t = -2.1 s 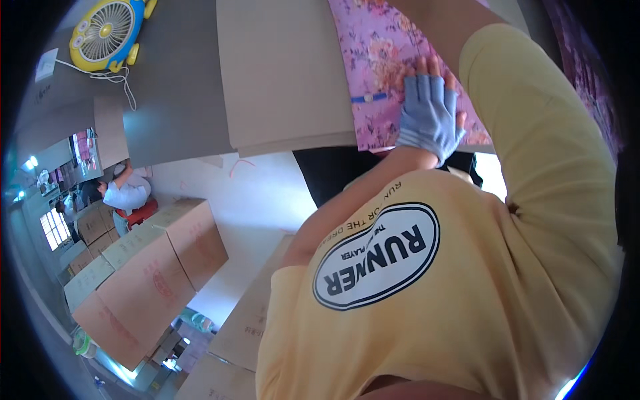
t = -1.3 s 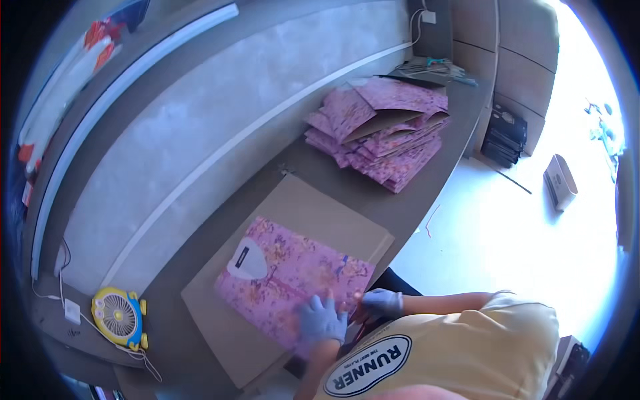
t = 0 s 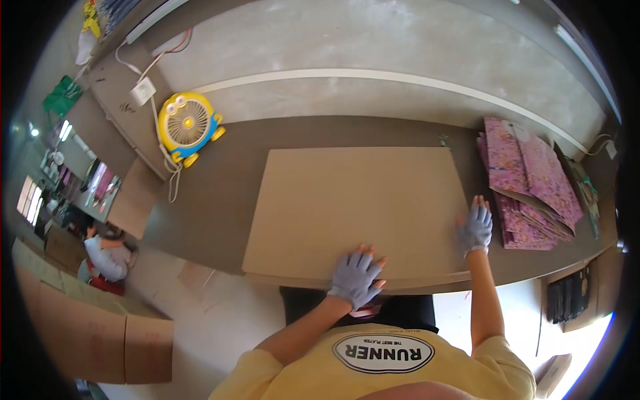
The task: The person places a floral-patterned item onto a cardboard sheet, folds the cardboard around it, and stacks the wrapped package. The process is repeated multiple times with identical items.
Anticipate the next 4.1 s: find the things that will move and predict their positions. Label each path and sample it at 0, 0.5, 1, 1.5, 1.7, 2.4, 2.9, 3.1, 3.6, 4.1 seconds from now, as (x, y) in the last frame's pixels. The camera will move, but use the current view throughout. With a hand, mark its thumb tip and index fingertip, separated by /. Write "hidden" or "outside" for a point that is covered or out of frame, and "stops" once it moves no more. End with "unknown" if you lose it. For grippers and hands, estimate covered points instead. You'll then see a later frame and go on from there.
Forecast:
pink floral paper shirt sheet with brown backing: (360, 210) (367, 206) (369, 210) (374, 234) (374, 237) (382, 235) (379, 241) (376, 243) (370, 244) (381, 230)
left hand: (380, 282)/(381, 260) (391, 282)/(393, 259) (384, 272)/(385, 262) (276, 219)/(256, 205) (256, 200)/(250, 192) (373, 191)/(366, 176) (370, 200)/(365, 185) (376, 207)/(368, 190) (385, 219)/(380, 191) (390, 217)/(384, 191)
right hand: (458, 219)/(474, 201) (467, 194)/(475, 192) (477, 186)/(482, 182) (484, 206)/(488, 204) (492, 199)/(487, 197) (395, 195)/(396, 176) (378, 211)/(385, 188) (381, 212)/(384, 189) (399, 155)/(405, 145) (395, 231)/(399, 230)

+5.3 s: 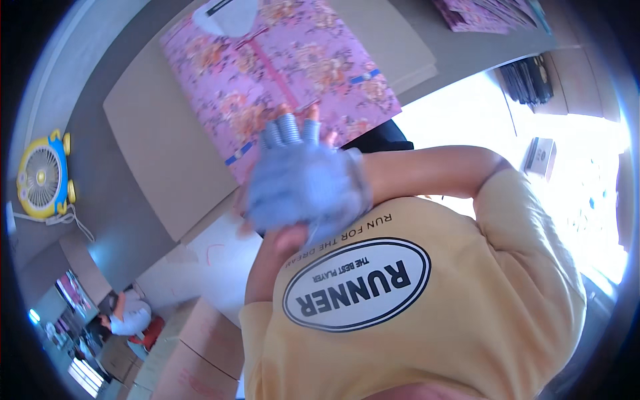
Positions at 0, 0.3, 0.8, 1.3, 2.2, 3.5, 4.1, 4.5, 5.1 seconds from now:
pink floral paper shirt sheet with brown backing: (280, 80) (290, 66) outside outside outside stops
pink floral paper shirt sheet with brown backing: (165, 140) (165, 140) (165, 140) (165, 140) (239, 73) (272, 67) (268, 73) (265, 70) (269, 68)
left hand: (336, 153)/(319, 128) (318, 122)/(302, 99) (329, 127)/(299, 88) (333, 150)/(329, 116) (168, 172)/(152, 179) (224, 43)/(207, 37) (229, 57)/(213, 41) (228, 61)/(214, 46) (225, 24)/(207, 18)
right hand: (287, 247)/(254, 219) (387, 162)/(386, 119) (426, 70)/(426, 53) (487, 7)/(487, 1) outside (248, 41)/(240, 17) (252, 58)/(242, 32) (249, 56)/(240, 30) (253, 59)/(246, 26)

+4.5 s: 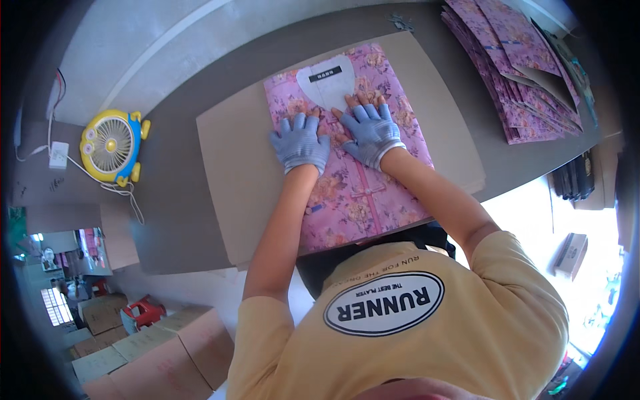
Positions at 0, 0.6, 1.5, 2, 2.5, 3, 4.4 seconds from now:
pink floral paper shirt sheet with brown backing: (350, 150) (354, 148) (338, 153) (348, 171) (354, 170) (369, 176) (533, 60)
left hand: (321, 133)/(311, 114) (324, 95)/(307, 81) (360, 148)/(344, 124) (386, 183)/(365, 155) (382, 167)/(366, 144) (399, 200)/(394, 178) (365, 222)/(362, 196)
right hand: (341, 136)/(337, 109) (343, 139)/(342, 106) (415, 217)/(419, 187) (247, 73)/(245, 56) (237, 84)/(235, 64) (296, 292)/(277, 285) (552, 75)/(551, 74)

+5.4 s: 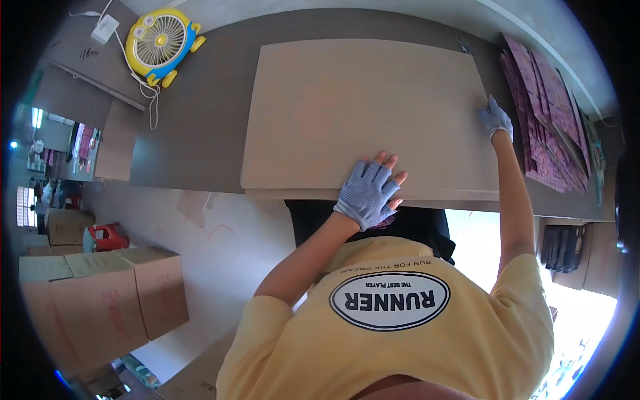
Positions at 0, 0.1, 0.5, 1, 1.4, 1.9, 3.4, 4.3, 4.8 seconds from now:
pink floral paper shirt sheet with brown backing: (370, 115) (366, 117) (379, 118) (399, 129) (409, 125) (393, 125) (400, 114) (390, 135) (401, 133)
left hand: (396, 200)/(400, 174) (394, 200)/(397, 175) (261, 126)/(250, 123) (259, 93)/(251, 102) (397, 103)/(381, 79) (374, 103)/(365, 83) (391, 112)/(389, 90) (402, 175)/(397, 145) (412, 206)/(412, 181)
right hand: (479, 108)/(488, 96) (477, 105)/(489, 90) (494, 108)/(497, 106) (514, 98)/(503, 85) (439, 72)/(437, 51) (397, 99)/(406, 74) (439, 204)/(437, 189) (278, 225)/(274, 241) (419, 221)/(412, 211)

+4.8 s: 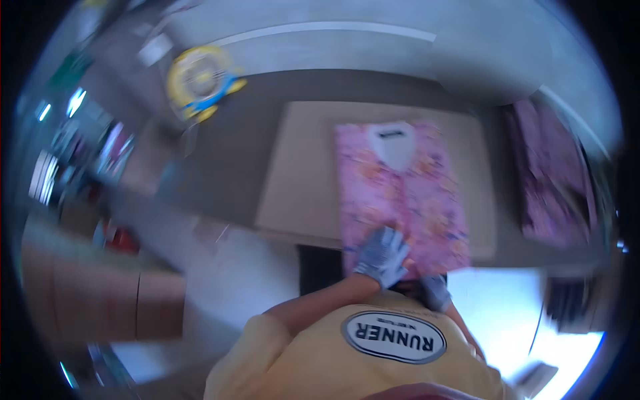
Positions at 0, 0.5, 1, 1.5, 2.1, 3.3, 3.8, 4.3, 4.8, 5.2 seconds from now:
pink floral paper shirt sheet with brown backing: (400, 195) (491, 175) (550, 160) stops
pink floral paper shirt sheet with brown backing: (305, 175) (305, 175) (305, 175) (365, 176) (377, 175) (394, 176) (398, 185) (401, 193) stops
left hand: (408, 261)/(410, 239) (405, 237)/(407, 209) (410, 243)/(410, 226) (406, 242)/(402, 238) (247, 187)/(233, 181) (294, 161)/(283, 149) (310, 112)/(307, 113) (392, 150)/(386, 133) (384, 163)/(381, 146) (396, 174)/(396, 151)

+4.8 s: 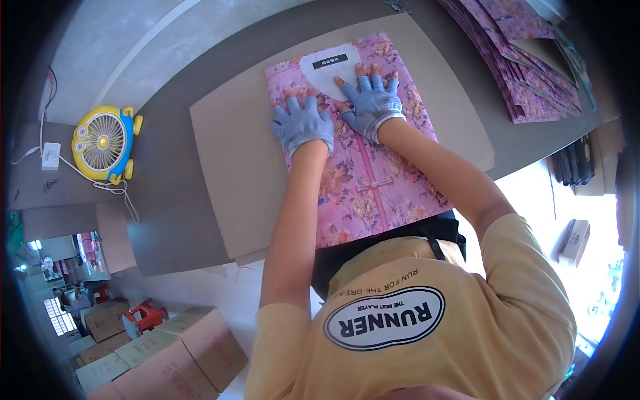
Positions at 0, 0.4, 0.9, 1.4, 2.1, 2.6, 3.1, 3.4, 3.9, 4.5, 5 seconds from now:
pink floral paper shirt sheet with brown backing: (355, 145) (359, 140) (356, 131) (343, 155) (376, 149) (598, 121) (563, 49) (573, 73) stops
pink floral paper shirt sheet with brown backing: (240, 165) (240, 165) (240, 165) (240, 165) (240, 165) (240, 165) (240, 165) (240, 165) (306, 138) (322, 108) (314, 116)
left hand: (322, 112)/(309, 95) (342, 117)/(328, 91) (348, 114)/(338, 90) (363, 131)/(347, 111) (391, 204)/(374, 174) (411, 228)/(400, 190) (384, 210)/(373, 177) (385, 206)/(375, 184) (384, 202)/(380, 182) (230, 166)/(206, 167) (222, 166)/(186, 176)
right hand: (339, 105)/(340, 76) (353, 49)/(350, 39) (422, 218)/(418, 193) (231, 77)/(228, 57) (412, 242)/(411, 252) (518, 180)/(516, 167) (546, 79)/(547, 77) (479, 80)/(486, 60) (437, 61)/(447, 47) (458, 47)/(454, 45) (469, 46)/(470, 37)

